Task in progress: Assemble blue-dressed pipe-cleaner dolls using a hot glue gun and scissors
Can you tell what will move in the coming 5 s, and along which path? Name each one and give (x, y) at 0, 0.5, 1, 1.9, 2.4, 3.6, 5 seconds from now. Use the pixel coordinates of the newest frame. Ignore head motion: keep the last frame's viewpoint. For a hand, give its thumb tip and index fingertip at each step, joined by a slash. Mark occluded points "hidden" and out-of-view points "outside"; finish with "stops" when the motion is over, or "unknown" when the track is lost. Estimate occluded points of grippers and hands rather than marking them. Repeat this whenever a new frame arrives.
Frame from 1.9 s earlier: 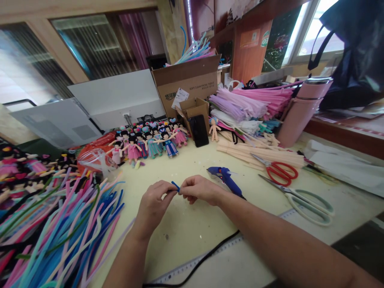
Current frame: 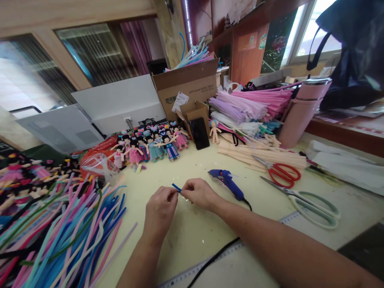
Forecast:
left hand: (175, 193)/(177, 197) (176, 193)/(178, 197) (181, 193)/(179, 198) (180, 190)/(178, 193) (182, 192)/(180, 196) (188, 196)/(186, 200) (181, 193)/(179, 196)
right hand: (182, 194)/(182, 196) (182, 193)/(181, 196) (182, 192)/(181, 195) (183, 191)/(180, 195) (183, 187)/(178, 188) (184, 190)/(184, 189) (186, 189)/(183, 191)

